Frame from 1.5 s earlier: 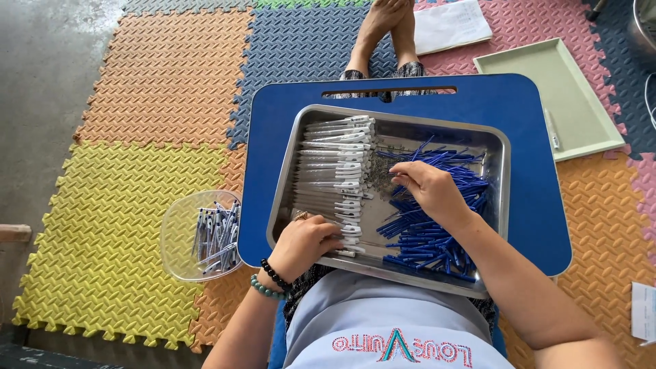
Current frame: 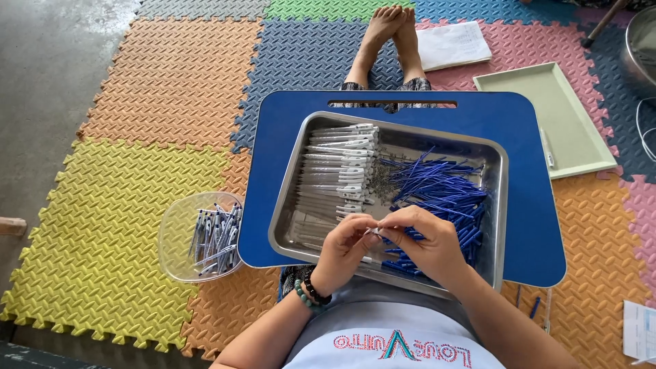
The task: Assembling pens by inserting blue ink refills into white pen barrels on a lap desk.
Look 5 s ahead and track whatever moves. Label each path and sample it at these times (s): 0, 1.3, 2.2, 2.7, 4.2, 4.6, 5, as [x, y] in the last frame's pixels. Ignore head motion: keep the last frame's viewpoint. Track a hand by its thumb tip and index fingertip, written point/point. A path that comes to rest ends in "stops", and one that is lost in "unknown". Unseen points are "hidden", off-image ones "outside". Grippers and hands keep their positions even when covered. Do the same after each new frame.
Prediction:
white pen barrel: [371, 233] [365, 229] [365, 239] [363, 246] [353, 217] [362, 216] [368, 218]
blue ink refill: hidden hidden [437, 207] [406, 227] hidden hidden hidden
left hand: [376, 236]/[380, 223] [369, 232]/[376, 213] [372, 243]/[378, 225] [380, 249]/[385, 231] [354, 222]/[358, 199] [365, 225]/[366, 199] [369, 226]/[373, 204]
right hand: [384, 232]/[381, 225] [436, 215]/[437, 208] [446, 211]/[454, 201] [428, 223]/[440, 205] [423, 193]/[425, 190] [421, 189]/[424, 186] [416, 192]/[417, 184]

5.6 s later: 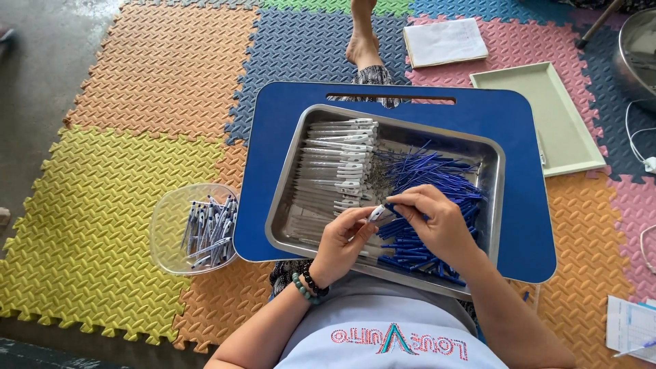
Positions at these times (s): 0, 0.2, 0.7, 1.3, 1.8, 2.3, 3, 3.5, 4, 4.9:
white pen barrel: [373, 216] [374, 217] [378, 223] [379, 226] [382, 224] [381, 223] [392, 216] [394, 213] [391, 211] [258, 218]
blue pen plunger: [393, 209] [396, 213] [395, 210] [406, 208] [400, 212] [400, 211] hidden hidden hidden hidden
left hand: [372, 225]/[377, 207] [373, 224]/[378, 207] [376, 227]/[383, 210] [377, 230]/[386, 213] [377, 231]/[383, 215] [378, 231]/[384, 214] [381, 229]/[386, 220] [381, 227]/[384, 216] [376, 225]/[382, 215] [276, 207]/[279, 198]
right hand: [397, 207]/[390, 203] [390, 217]/[386, 209] [397, 212]/[390, 210] [400, 219]/[401, 188] [403, 213]/[396, 188] [398, 216]/[394, 201] [415, 197]/[408, 197] [415, 193]/[409, 198] [419, 190]/[409, 190] [387, 198]/[390, 203]

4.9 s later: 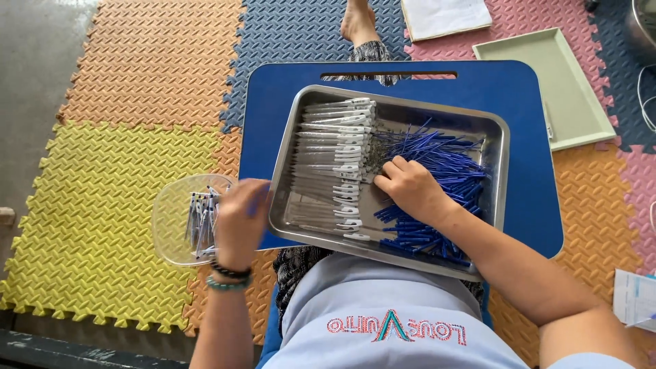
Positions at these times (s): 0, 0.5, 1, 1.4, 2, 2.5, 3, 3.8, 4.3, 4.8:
white pen barrel: hidden [335, 220] [367, 202] [379, 207] [379, 212] [377, 208] [368, 198] [367, 200] [367, 201] [372, 205]
blue ink refill: hidden hidden hidden hidden hidden hidden [425, 195] [402, 190] stops
left hand: [269, 193]/[272, 183] [338, 228]/[339, 222] [365, 203]/[371, 192] [375, 211]/[379, 200] [374, 215]/[380, 203] [376, 219]/[378, 202] [366, 208]/[373, 189] [365, 206]/[376, 182] [362, 207]/[376, 184] [366, 209]/[382, 188]
right hand: [382, 177]/[385, 182] [395, 179]/[389, 173] [399, 188]/[398, 176] [388, 197]/[386, 187] [392, 205]/[388, 201] [427, 192]/[425, 188] [435, 199]/[434, 196] [423, 187]/[421, 186] [419, 189]/[414, 189] [428, 180]/[416, 181]

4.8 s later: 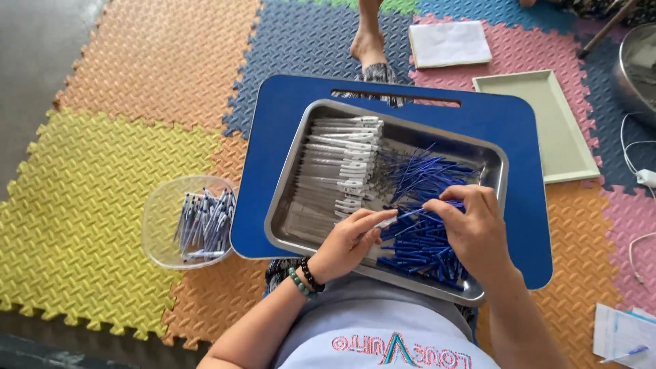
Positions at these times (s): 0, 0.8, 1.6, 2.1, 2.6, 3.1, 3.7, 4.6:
blue pen plunger: hidden hidden hidden [392, 206] [413, 204] [399, 206] stops
left hand: [375, 228]/[394, 208] [378, 229]/[390, 210] [375, 232]/[375, 198] [377, 232]/[373, 193] [384, 243]/[393, 214] [383, 243]/[390, 219] [381, 242]/[390, 219] [382, 235]/[390, 215]
right hand: [439, 205]/[427, 205] [390, 236]/[383, 209] [420, 243]/[419, 236] [399, 210]/[387, 194] [400, 215]/[398, 203] [390, 225]/[396, 188] [392, 225]/[400, 187] [398, 215]/[397, 196]

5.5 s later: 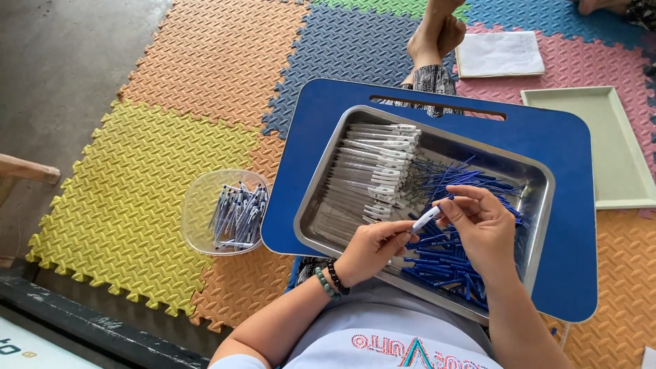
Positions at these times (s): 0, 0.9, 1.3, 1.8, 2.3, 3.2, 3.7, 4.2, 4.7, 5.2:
white pen barrel: [422, 221] [421, 217] [419, 214] [275, 167] hidden hidden hidden hidden hidden hidden
white pen barrel: hidden hidden hidden hidden hidden [361, 243] [365, 245] [418, 236] stops
left hand: [407, 235]/[416, 222] [402, 231]/[410, 221] [399, 228]/[406, 221] [269, 182]/[271, 173] [275, 121]/[248, 81] [358, 250]/[357, 238] [361, 248]/[357, 243] [415, 244]/[420, 227] stops
right hand: [444, 204]/[446, 189] [444, 199]/[437, 201] [443, 198]/[434, 197] [416, 221]/[421, 226] [416, 227]/[424, 226] [432, 236]/[423, 224] [432, 236]/[425, 224] [428, 227]/[428, 214] [429, 233]/[430, 220] [437, 240]/[429, 228]

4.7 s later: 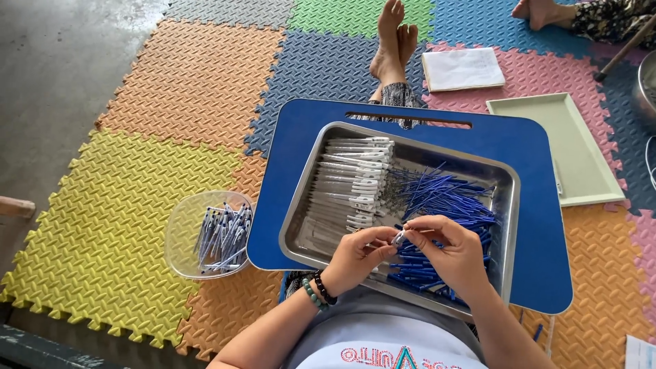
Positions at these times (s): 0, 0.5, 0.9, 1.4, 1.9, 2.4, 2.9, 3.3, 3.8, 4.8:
white pen barrel: [398, 239] [398, 238] [401, 242] [401, 242] [399, 237] [394, 235] [398, 238] [392, 237] [392, 235] [390, 226]
blue ink refill: hidden hidden hidden hidden [444, 233] [444, 215] [421, 219] hidden hidden hidden
left hand: [396, 250]/[398, 232] [395, 249]/[398, 231] [395, 254]/[401, 237] [394, 256]/[400, 237] [394, 251]/[397, 233] [391, 251]/[394, 233] [397, 252]/[397, 233] [394, 250]/[393, 231] [394, 248]/[394, 230] [387, 235]/[388, 219]
right hand: [410, 236]/[409, 223] [418, 241]/[408, 230] [416, 241]/[412, 232] [431, 237]/[427, 214] [461, 231]/[462, 227] [477, 204]/[489, 200] [437, 202]/[444, 198] [431, 212]/[431, 211] [408, 235]/[416, 231] [422, 223]/[417, 217]

